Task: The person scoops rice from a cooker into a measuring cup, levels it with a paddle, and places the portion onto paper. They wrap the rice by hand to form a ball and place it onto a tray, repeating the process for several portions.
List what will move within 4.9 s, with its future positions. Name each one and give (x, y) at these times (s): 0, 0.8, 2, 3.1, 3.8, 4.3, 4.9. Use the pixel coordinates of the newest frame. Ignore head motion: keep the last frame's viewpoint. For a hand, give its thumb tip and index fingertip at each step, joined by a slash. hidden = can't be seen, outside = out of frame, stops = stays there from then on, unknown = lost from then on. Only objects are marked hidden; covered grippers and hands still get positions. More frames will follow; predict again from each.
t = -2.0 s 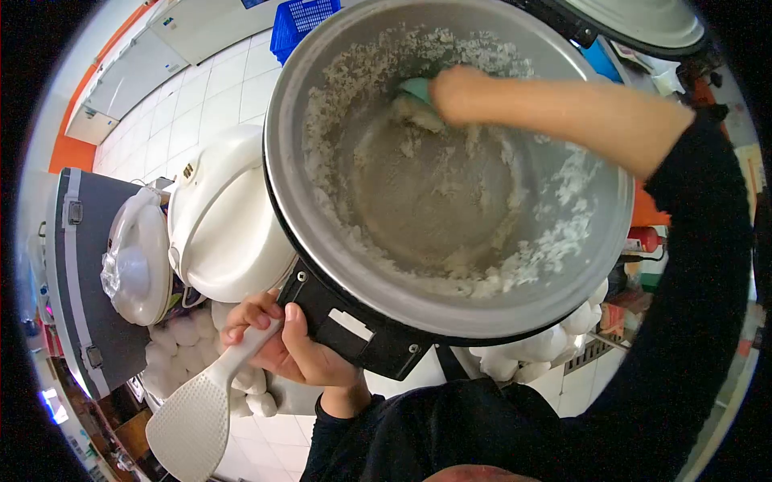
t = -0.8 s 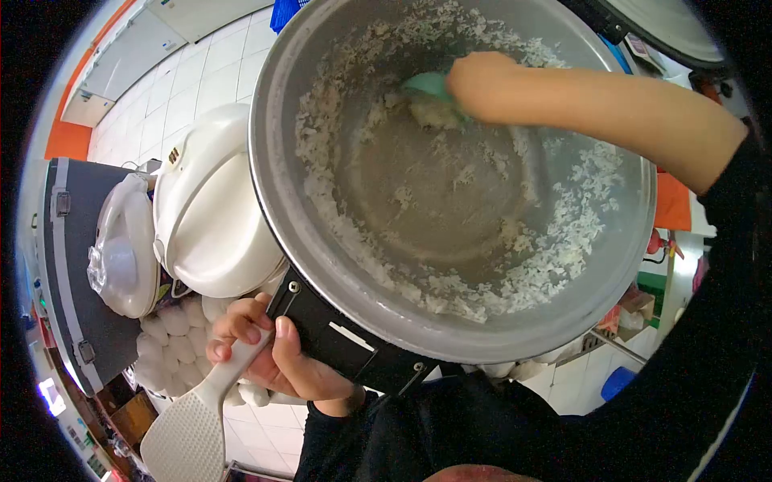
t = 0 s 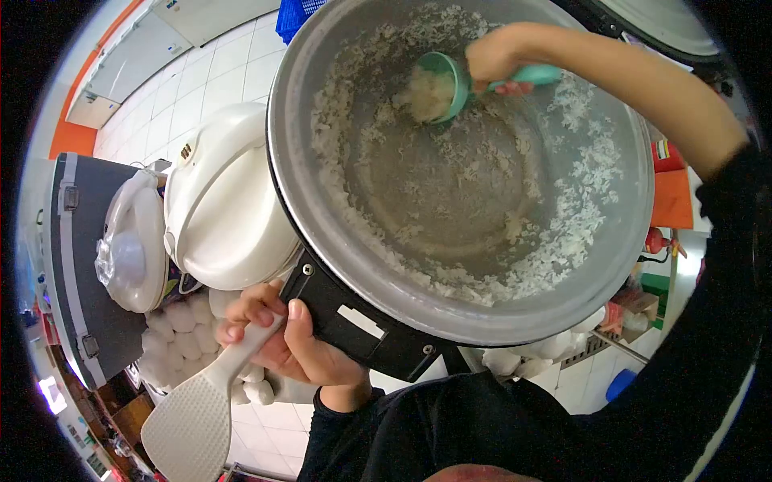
teal measuring scoop: (449, 84) (400, 193) (488, 198) (483, 198) (521, 219) (478, 204) (497, 227)
white rice paddle: (199, 412) (198, 412) (220, 385) (211, 396) (211, 393) (209, 385) hidden
left hand: (297, 306)/(235, 319) (292, 309)/(230, 320) (304, 287)/(246, 303) (309, 287)/(253, 303) (315, 286)/(254, 298) (297, 293)/(249, 297) unknown
right hand: (475, 94)/(487, 92) (450, 199)/(459, 195) (522, 166)/(515, 163) (524, 181)/(517, 180) (543, 196)/(517, 186) (513, 177)/(498, 170) (532, 209)/(518, 198)

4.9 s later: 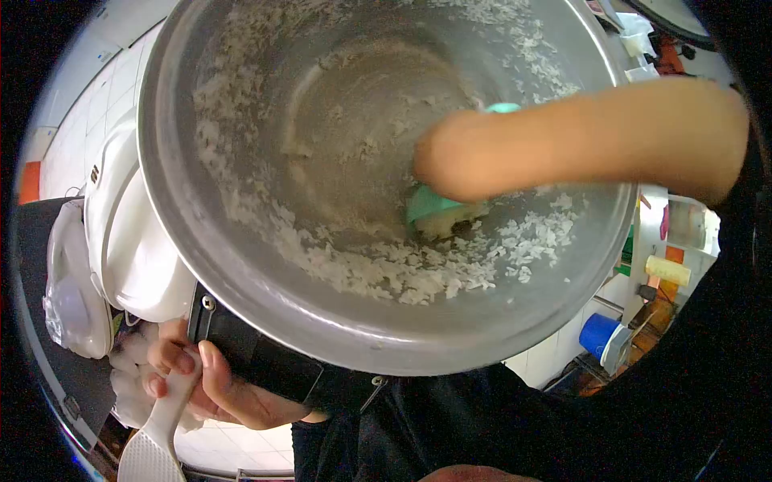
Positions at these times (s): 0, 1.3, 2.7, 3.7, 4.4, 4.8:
teal measuring scoop: (437, 205) (409, 211) (319, 178) (616, 14) (574, 37) (695, 89)
white rice paddle: hidden (149, 451) (153, 464) hidden outside hidden
right hand: (477, 180)/(460, 167) (458, 181)/(442, 167) (395, 169)/(407, 164) (639, 103)/(602, 81) (575, 28)/(549, 13) (673, 156)/(652, 140)

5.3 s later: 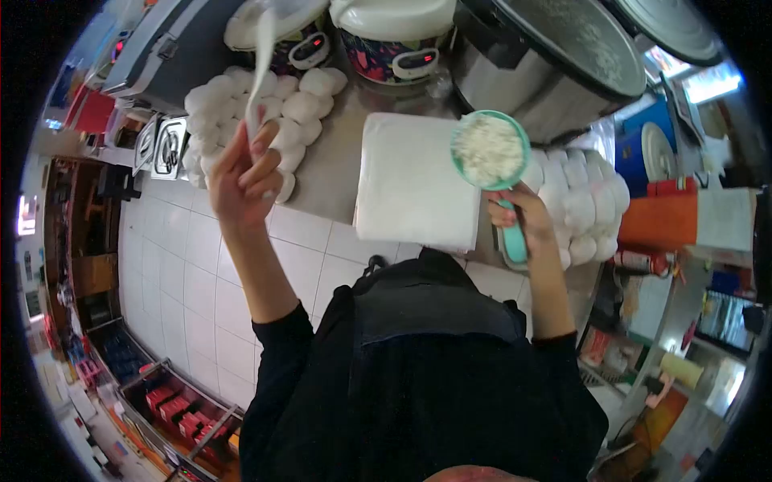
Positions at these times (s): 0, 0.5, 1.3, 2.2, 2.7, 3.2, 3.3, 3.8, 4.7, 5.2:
teal measuring scoop: (493, 163) (422, 174) (598, 156) (342, 128) (344, 134) stops
white rice paddle: (263, 58) (278, 125) (315, 62) (323, 155) (322, 162) stops
rice ball in white wrapping paper: hidden hidden (426, 180) (426, 180) (419, 184) (417, 184) (418, 184) (419, 184) (417, 198) (419, 182)
left hand: (237, 123)/(261, 107) (266, 167)/(283, 157) (324, 88)/(328, 75) (318, 180)/(308, 164) (394, 239)/(398, 228) (393, 217)/(391, 215) (392, 216)/(392, 212) (392, 226)/(394, 219) (396, 234)/(416, 225) (423, 235)/(429, 197)
right hand: (509, 184)/(495, 172) (444, 189)/(445, 163) (598, 158)/(591, 123) (334, 166)/(342, 138) (433, 248)/(432, 237) (432, 230)/(436, 225) (435, 226)/(440, 221) (436, 231)/(442, 226) (445, 208)/(448, 204) (433, 148)/(436, 132)

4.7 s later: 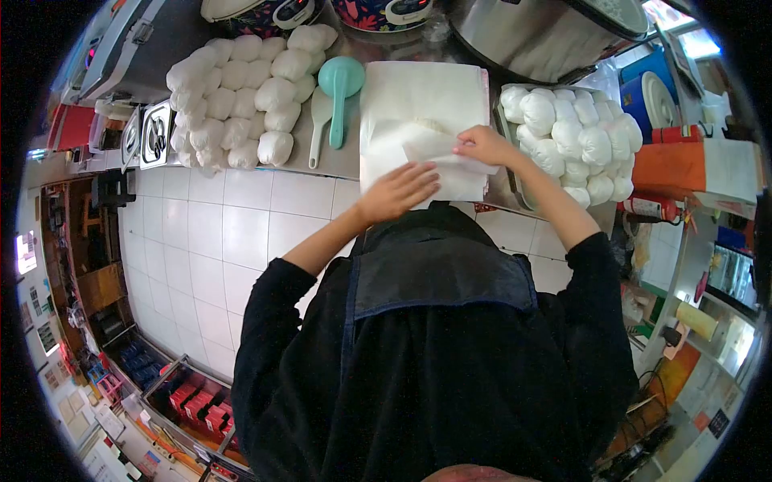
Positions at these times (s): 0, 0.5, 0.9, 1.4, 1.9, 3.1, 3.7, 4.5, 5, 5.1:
rice ball in white wrapping paper: (427, 140) (427, 125) (425, 117) (421, 136) (423, 139) (426, 144) (432, 132) (418, 129) (308, 203) (290, 215)
left hand: (410, 179)/(430, 167) (437, 179)/(440, 138) (425, 151)/(439, 134) (418, 142)/(427, 127) (400, 158)/(405, 144) (408, 151)/(408, 142) (421, 136)/(422, 124) (425, 145)/(423, 111) (279, 201)/(292, 191) (260, 212)/(272, 203)
right hand: (458, 149)/(460, 146) (437, 91)/(438, 75) (436, 98)/(435, 82) (433, 141)/(430, 134) (455, 159)/(451, 147) (451, 150)/(447, 137) (432, 133)/(436, 133) (436, 125)/(439, 119) (344, 135)/(334, 118) (321, 147)/(308, 133)

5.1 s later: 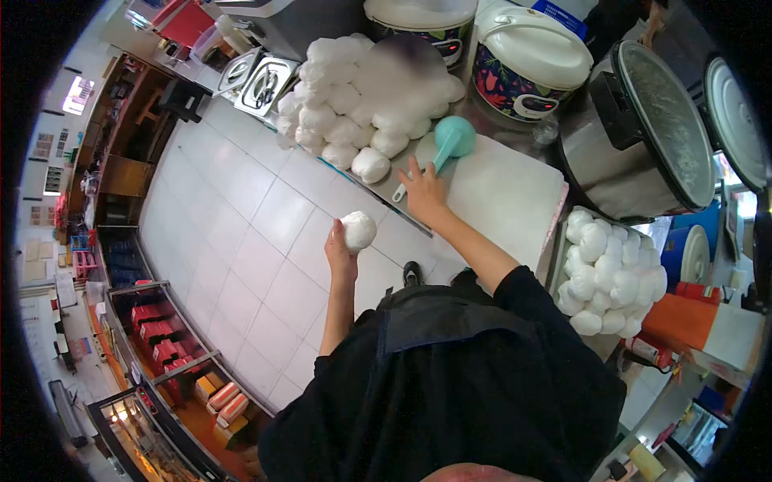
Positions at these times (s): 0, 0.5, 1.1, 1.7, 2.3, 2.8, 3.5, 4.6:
teal measuring scoop: (452, 141) (453, 140) (454, 136) (532, 182) (545, 203) (525, 207) stops
white rice paddle: (422, 153) (427, 160) (437, 160) (511, 204) (503, 203) (496, 203) stops
rice ball in white wrapping paper: (357, 230) (364, 146) (379, 142) (372, 143) (372, 143) (372, 143) (372, 143) hidden
left hand: (338, 215)/(348, 212) (374, 121)/(363, 124) (400, 144)/(384, 123) (484, 233)/(488, 182) (500, 249)/(516, 225) (525, 163)/(526, 135) (513, 204)/(512, 201) (601, 368)/(605, 367)
right hand: (413, 189)/(409, 170) (419, 179)/(431, 160) (443, 184)/(457, 161) (510, 231)/(529, 211) (538, 238)/(562, 226) (724, 240)/(728, 233) (675, 470)/(664, 475) (717, 341)/(722, 333)

